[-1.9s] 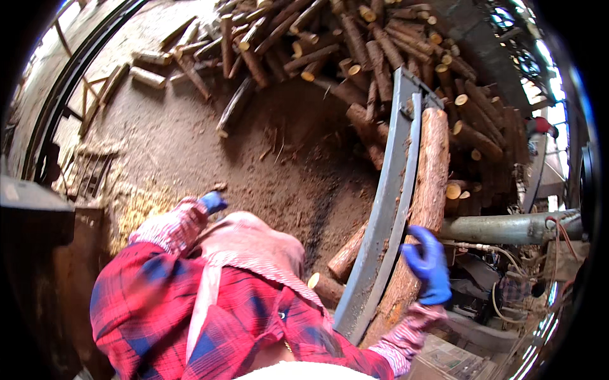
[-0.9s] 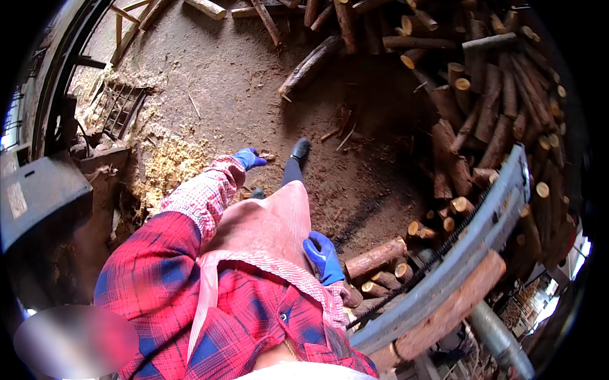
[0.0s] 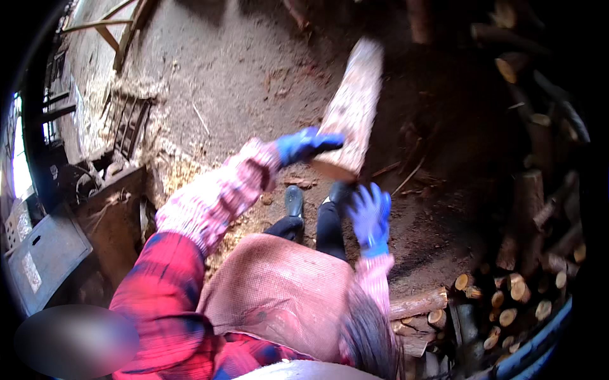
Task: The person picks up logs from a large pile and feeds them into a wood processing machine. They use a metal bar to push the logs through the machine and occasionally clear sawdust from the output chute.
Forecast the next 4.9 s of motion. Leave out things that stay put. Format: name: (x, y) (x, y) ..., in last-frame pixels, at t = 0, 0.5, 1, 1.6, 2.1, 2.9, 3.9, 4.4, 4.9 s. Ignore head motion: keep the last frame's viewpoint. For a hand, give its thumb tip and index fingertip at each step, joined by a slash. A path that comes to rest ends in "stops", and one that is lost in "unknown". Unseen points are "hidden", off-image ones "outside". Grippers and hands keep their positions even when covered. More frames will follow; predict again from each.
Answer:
pale rough-barked log: (349, 109) outside hidden hidden hidden hidden hidden hidden hidden
brown log with a yellow knot: hidden hidden hidden hidden hidden hidden outside (428, 60) hidden
left hand: (335, 145)/(342, 143) outside/(275, 370) outside outside/(297, 358) (213, 274)/(211, 268) (233, 182)/(231, 188) outside (388, 72)/(363, 97) (533, 324)/(528, 307)
right hand: (385, 203)/(376, 184) (297, 325)/(303, 298) unknown

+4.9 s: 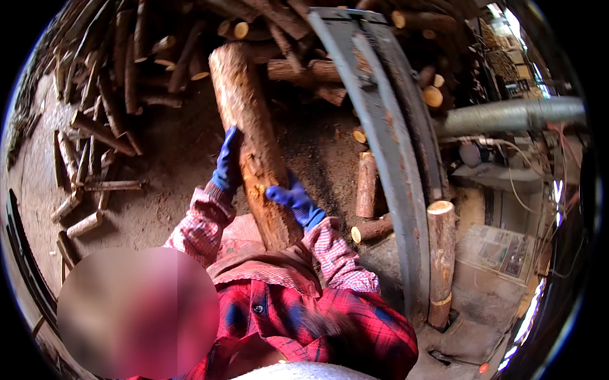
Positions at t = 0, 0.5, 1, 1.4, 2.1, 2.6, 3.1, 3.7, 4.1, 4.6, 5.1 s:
brown log with a yellow knot: (252, 142) (421, 144) (437, 182) (444, 260) (444, 260) (444, 260) (444, 260) (444, 260) (444, 260) hidden hidden
orange-brown log: (120, 45) (120, 45) (120, 45) (120, 45) (120, 45) (117, 43) (109, 109) (299, 91) (447, 158) (438, 173) (443, 201)
left hand: (228, 134)/(245, 128) (368, 163)/(358, 146) (269, 210)/(253, 201) (177, 257)/(179, 265) (137, 154)/(139, 158) (108, 88)/(116, 88) (92, 112)/(106, 103) (250, 154)/(249, 122) (326, 199)/(319, 177) (301, 204)/(287, 180) (211, 208)/(198, 198)
right hand: (270, 189)/(270, 165) (433, 193)/(451, 170) (414, 169)/(434, 149) (231, 222)/(225, 191) (137, 35)/(142, 38) (130, 11)/(129, 15) (122, 92)/(122, 95) (325, 98)/(311, 91) (446, 181)/(464, 158) (426, 169)/(451, 152) (255, 187)/(252, 156)

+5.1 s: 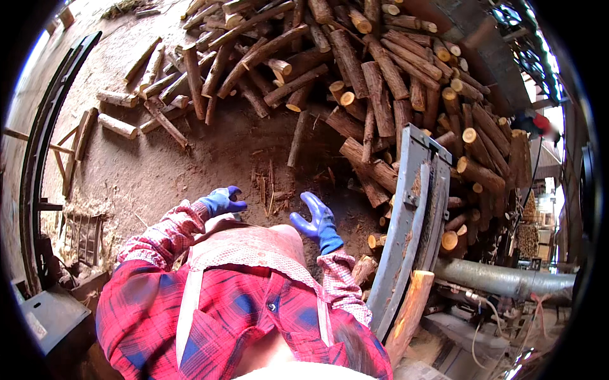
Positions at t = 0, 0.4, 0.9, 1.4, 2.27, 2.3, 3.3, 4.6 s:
thick furrowed log: (378, 100) (378, 100) (378, 100) (362, 102) (345, 84) (352, 82) (378, 320) outside
left hand: (245, 206)/(238, 192) (270, 191)/(264, 181) (315, 116)/(318, 112) (364, 65)/(365, 64) (348, 67)/(359, 41) (351, 65)/(363, 38) (398, 277)/(419, 286) (389, 109)/(391, 104)
right hand: (293, 217)/(304, 195) (295, 199)/(304, 186) (338, 118)/(345, 115) (366, 117)/(356, 113) (371, 98)/(368, 88) (375, 96)/(373, 86) (352, 299)/(352, 306) (382, 142)/(373, 135)

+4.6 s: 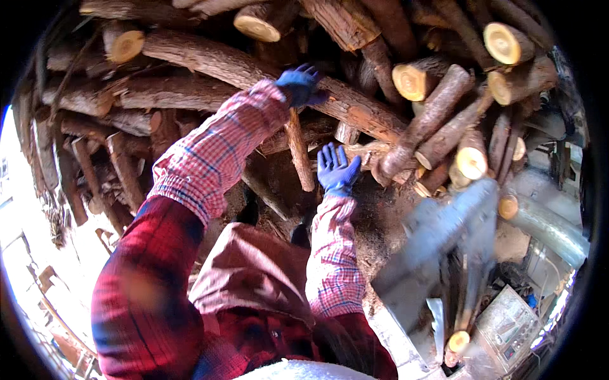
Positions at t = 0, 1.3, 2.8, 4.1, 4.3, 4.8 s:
thick flaky reddish log: (352, 107) (283, 292) (456, 356) stops
thick log with a yellow cut end: (509, 43) (509, 43) (509, 43) (509, 43) (509, 43) (516, 54)
left hand: (327, 97)/(323, 74) (187, 344)/(160, 312) (371, 329)/(388, 323) (487, 137)/(464, 110) (519, 48)/(481, 29) (515, 44)/(503, 42)
right hand: (361, 157)/(340, 145) (336, 289)/(309, 247) (424, 342)/(423, 339) (439, 327)/(437, 325) (495, 321)/(495, 317) (529, 78)/(508, 67)

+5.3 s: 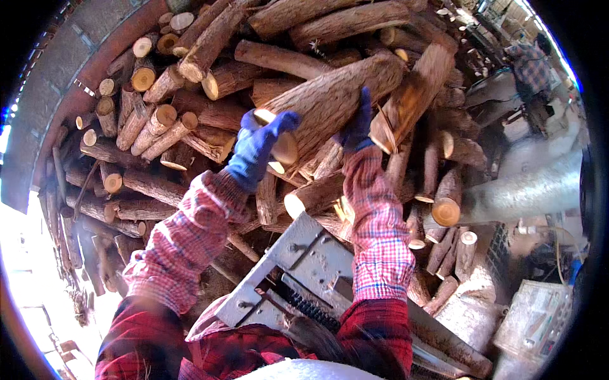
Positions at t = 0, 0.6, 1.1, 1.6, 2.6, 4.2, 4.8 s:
thick log with a yellow cut end: (328, 104) outside outside outside hidden hidden hidden
long dark brown log: (147, 211) (147, 211) (147, 211) (147, 211) (158, 216) outside outside
left hand: (290, 115)/(275, 116) (272, 374)/(301, 301) outside (184, 284)/(183, 274) (136, 212)/(130, 209) outside (171, 263)/(167, 253)
right hand: (367, 91)/(339, 81) (437, 360)/(452, 324) (457, 362)/(461, 364) (443, 330)/(451, 323) (206, 241)/(210, 245) outside outside/(397, 369)

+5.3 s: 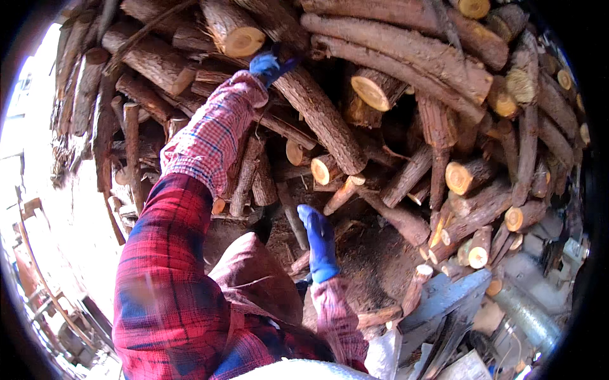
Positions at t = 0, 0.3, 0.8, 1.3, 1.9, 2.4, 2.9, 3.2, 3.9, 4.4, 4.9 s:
long brown bark log: (316, 112) (313, 122) (328, 195) (453, 282) (428, 377) outside outside outside outside outside hidden
knotty grey-brown log: (245, 176) (245, 176) (245, 176) (245, 176) (245, 176) (245, 176) (245, 176) (251, 198) (272, 262) (422, 355) outside
slim reddish-brown log: (329, 242) (329, 242) (329, 242) (329, 242) (329, 242) (329, 242) (329, 242) (327, 245) (328, 289) (324, 360) outside
left hand: (289, 58)/(275, 44) (275, 90)/(269, 87) (309, 208)/(316, 188) (355, 347)/(401, 333) (426, 376)/outside (330, 349)/(330, 348) (261, 249)/(256, 246) (252, 215)/(245, 210) (256, 264)/(251, 251) (332, 379)/(367, 355) (424, 370)/(439, 370)
right hand: (311, 216)/(304, 209) (343, 161)/(317, 148) (332, 197)/(320, 182) (436, 333)/(446, 303) outside (328, 333)/(329, 328) (311, 269)/(312, 268) (320, 250)/(323, 250) (335, 289)/(323, 287) (329, 355)/(324, 347) outside

